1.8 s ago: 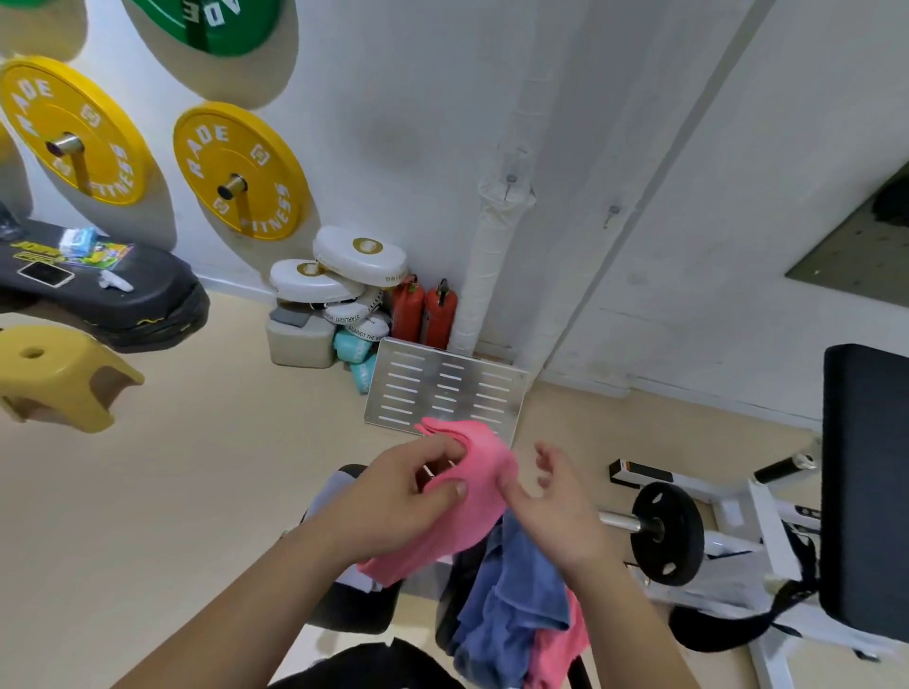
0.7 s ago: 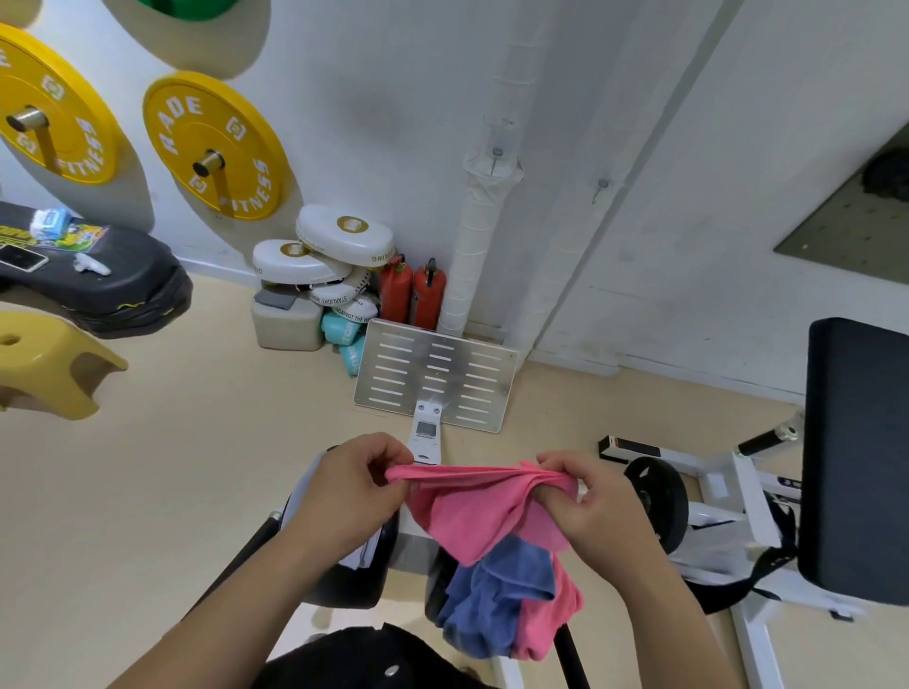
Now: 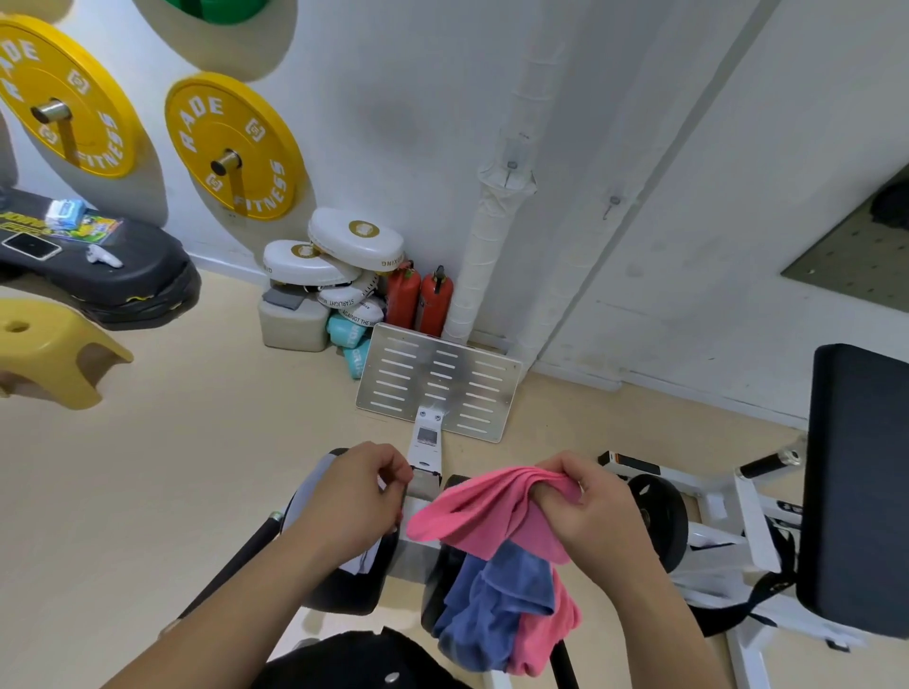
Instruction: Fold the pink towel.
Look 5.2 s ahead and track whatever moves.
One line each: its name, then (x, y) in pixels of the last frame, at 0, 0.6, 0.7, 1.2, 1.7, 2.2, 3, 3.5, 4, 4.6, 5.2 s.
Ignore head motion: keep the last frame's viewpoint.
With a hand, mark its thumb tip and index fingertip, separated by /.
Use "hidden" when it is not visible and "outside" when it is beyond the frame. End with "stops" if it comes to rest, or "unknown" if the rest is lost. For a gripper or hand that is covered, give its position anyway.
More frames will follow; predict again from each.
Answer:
pink towel: (494, 511) (507, 520) (505, 523) (486, 544) (503, 550) (512, 567) (458, 549) (412, 527) (363, 549) (329, 560) (323, 525)
left hand: (390, 480)/(407, 481) (430, 502)/(421, 505) (424, 500)/(424, 495) (422, 479)/(413, 450) (469, 521)/(475, 495) (489, 538)/(495, 531) (412, 591)/(410, 571) (339, 555)/(304, 542) (325, 554)/(366, 474) (305, 569)/(285, 542) (276, 518)/(262, 499)
right hand: (538, 486)/(533, 494) (530, 484)/(548, 510) (532, 486)/(556, 513) (519, 503)/(550, 531) (504, 518)/(519, 531) (503, 540)/(511, 541) (491, 516)/(488, 515) (462, 503)/(463, 504) (394, 537)/(405, 533) (364, 534)/(377, 528) (377, 525)/(419, 523)

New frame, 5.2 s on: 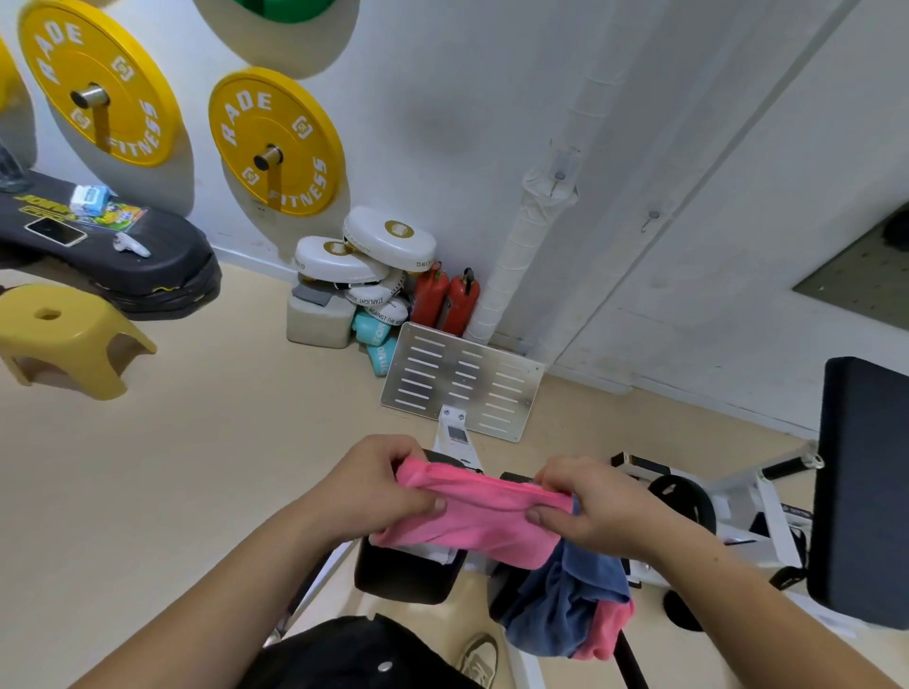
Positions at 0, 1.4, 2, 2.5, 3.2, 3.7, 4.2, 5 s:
pink towel: (476, 514) (459, 514) (469, 515) (450, 523) (430, 493) (422, 493) (422, 494) (435, 498)
blue towel: (565, 594) (565, 594) (565, 594) (565, 594) (565, 594) (565, 594) (565, 594) (575, 531)
left hand: (436, 507)/(421, 490) (406, 448)/(417, 463) (455, 497)/(481, 487) (430, 513)/(422, 512) (399, 499)/(409, 471) (382, 543)/(404, 477) (390, 513)/(404, 478) (520, 541)/(526, 539)
right hand: (526, 515)/(556, 514) (517, 498)/(517, 491) (476, 489)/(471, 484) (473, 490)/(465, 493) (447, 490)/(469, 468) (418, 516)/(430, 468) (426, 518)/(437, 476) (569, 539)/(570, 524)

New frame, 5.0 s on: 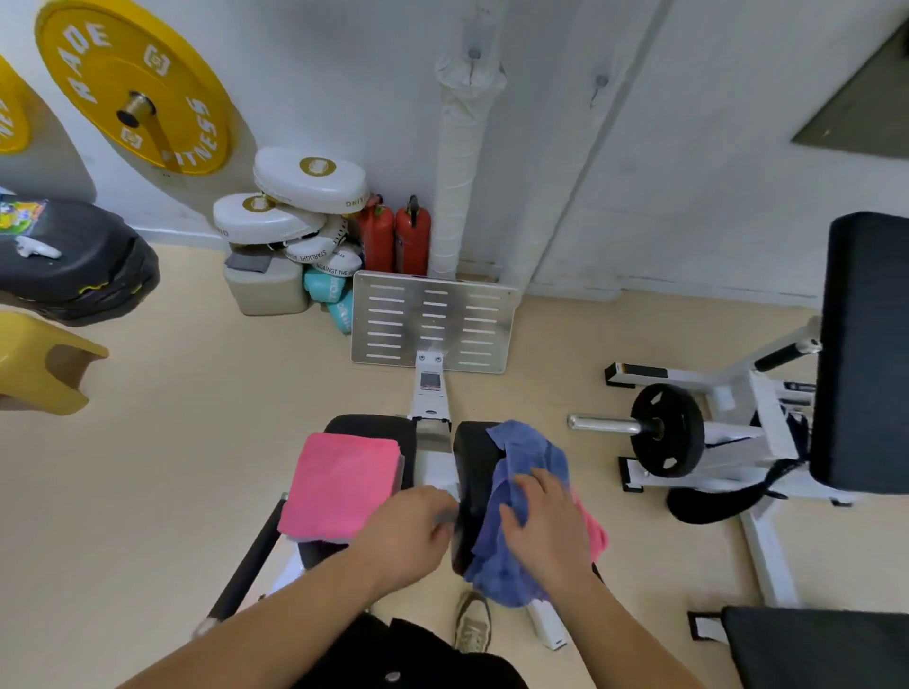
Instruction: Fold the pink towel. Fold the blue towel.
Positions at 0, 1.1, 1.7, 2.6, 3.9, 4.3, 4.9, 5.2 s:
blue towel: (517, 490) (606, 490) (566, 513) (592, 491) (600, 501) (615, 495) (593, 543) (598, 551)
left hand: (440, 522)/(452, 516) (585, 475)/(596, 473) (605, 493)/(636, 489) (536, 555)/(529, 568) (558, 519)/(534, 527) (669, 506)/(649, 510) (633, 505)/(656, 484) (640, 515)/(660, 497)
right hand: (504, 505)/(509, 485) (771, 394)/(730, 410) (701, 467)/(693, 440) (770, 384)/(759, 396) (772, 441)/(765, 456) (688, 478)/(695, 487) (659, 508)/(650, 492) (664, 513)/(660, 527)

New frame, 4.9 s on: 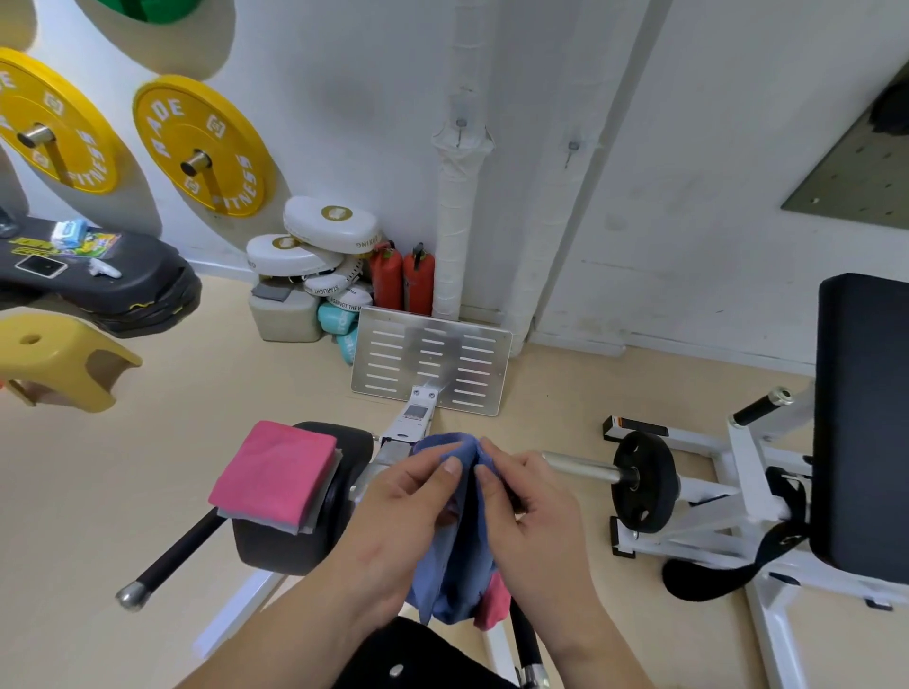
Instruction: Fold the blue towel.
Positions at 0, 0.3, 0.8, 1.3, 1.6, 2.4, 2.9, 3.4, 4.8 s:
blue towel: (457, 526) (456, 533) (460, 551) (428, 500) (382, 491) (317, 535) (357, 635) (427, 645) (398, 568)
left hand: (457, 466)/(482, 449) (460, 473)/(480, 459) (465, 488)/(484, 473) (421, 406)/(439, 391) (359, 456)/(369, 412) (272, 566)/(272, 585) (342, 598)/(329, 605) (384, 636)/(375, 645) (282, 478)/(266, 493)
right hand: (482, 471)/(464, 449) (478, 472)/(457, 474) (482, 485)/(464, 457) (425, 395)/(415, 387) (397, 367)/(394, 378) (376, 459)/(377, 458) (388, 526)/(414, 525) (506, 540)/(492, 552) (620, 553)/(593, 551)

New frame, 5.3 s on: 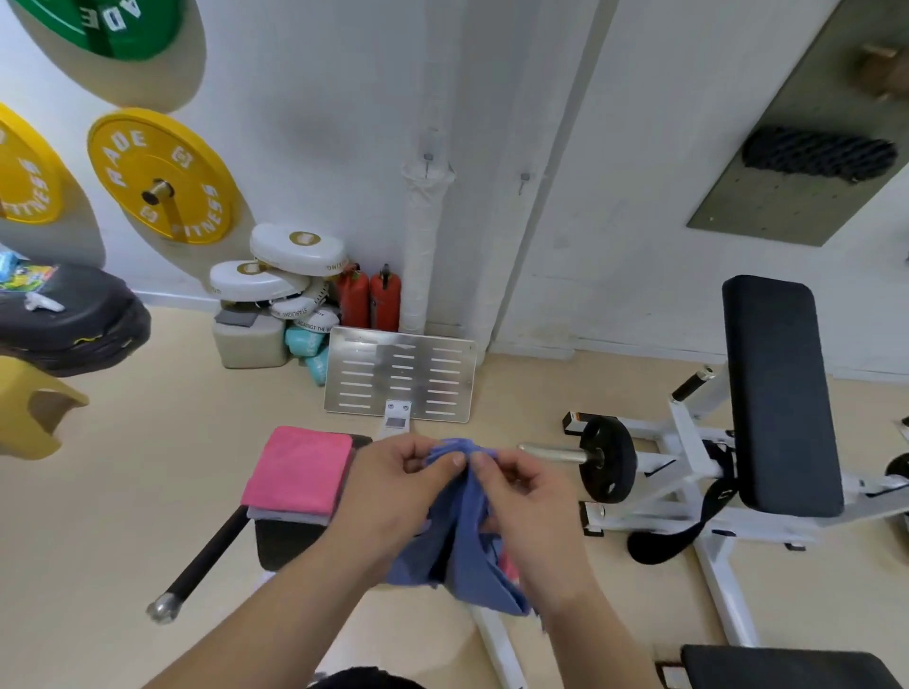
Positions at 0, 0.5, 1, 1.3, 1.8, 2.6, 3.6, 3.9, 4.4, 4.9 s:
blue towel: (462, 526) (446, 542) (445, 532) (451, 500) (468, 491) (463, 534) (493, 555) (506, 572) (361, 467) (309, 448)
left hand: (454, 456)/(459, 459) (446, 477)/(451, 466) (438, 494)/(452, 481) (423, 472)/(433, 479) (410, 443)/(422, 438) (416, 585)/(392, 568) (474, 507)/(487, 500) (479, 506)/(492, 500) (345, 432)/(361, 433) (287, 421)/(291, 410)
right hand: (479, 458)/(469, 469) (465, 476)/(462, 470) (478, 473)/(447, 493) (492, 490)/(479, 458) (516, 468)/(529, 444) (525, 445)/(532, 465) (491, 514)/(494, 519) (497, 524)/(499, 533) (411, 443)/(414, 417) (328, 409)/(339, 414)

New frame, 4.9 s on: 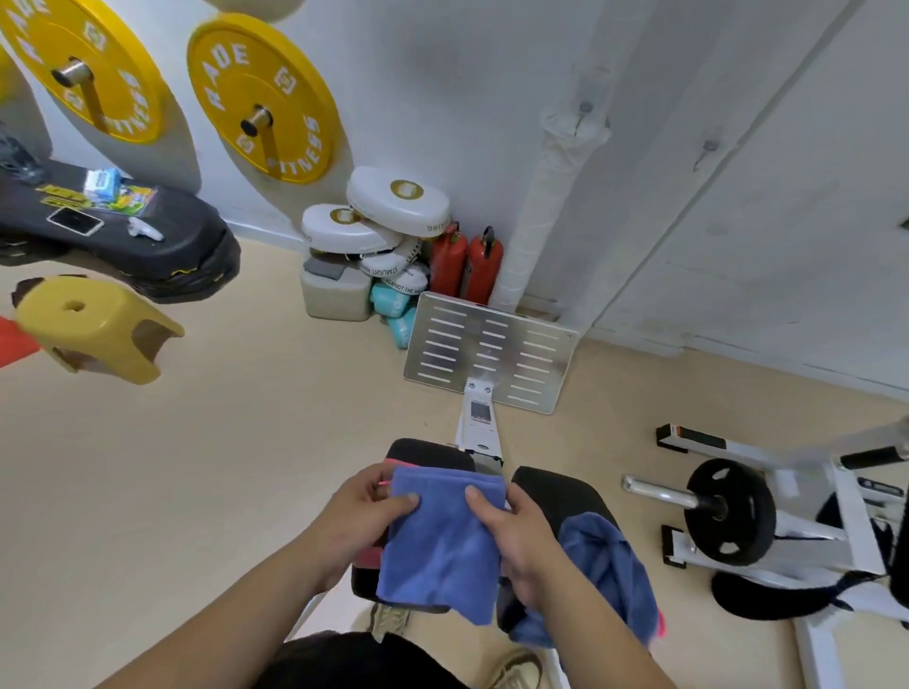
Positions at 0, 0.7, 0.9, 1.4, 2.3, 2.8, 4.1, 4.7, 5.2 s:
blue towel: (442, 543) (415, 519) (414, 516) (422, 517) (417, 526) stops
blue towel: (608, 571) (608, 571) (608, 571) (608, 571) (656, 613) outside outside outside outside
left hand: (416, 500)/(420, 480) (391, 508)/(400, 452) (389, 543)/(408, 483) (397, 542)/(414, 487) (576, 632)/(579, 612) (642, 625)/(628, 572) (766, 608)/(796, 605) (718, 545)/(742, 552) (703, 570)/(715, 572)
right hand: (465, 488)/(471, 485) (445, 491)/(459, 469) (426, 532)/(437, 476) (419, 549)/(443, 476) (630, 562)/(627, 568) (692, 586)/(691, 593) (786, 577)/(788, 593) (827, 639)/(829, 632) (828, 612)/(826, 611)

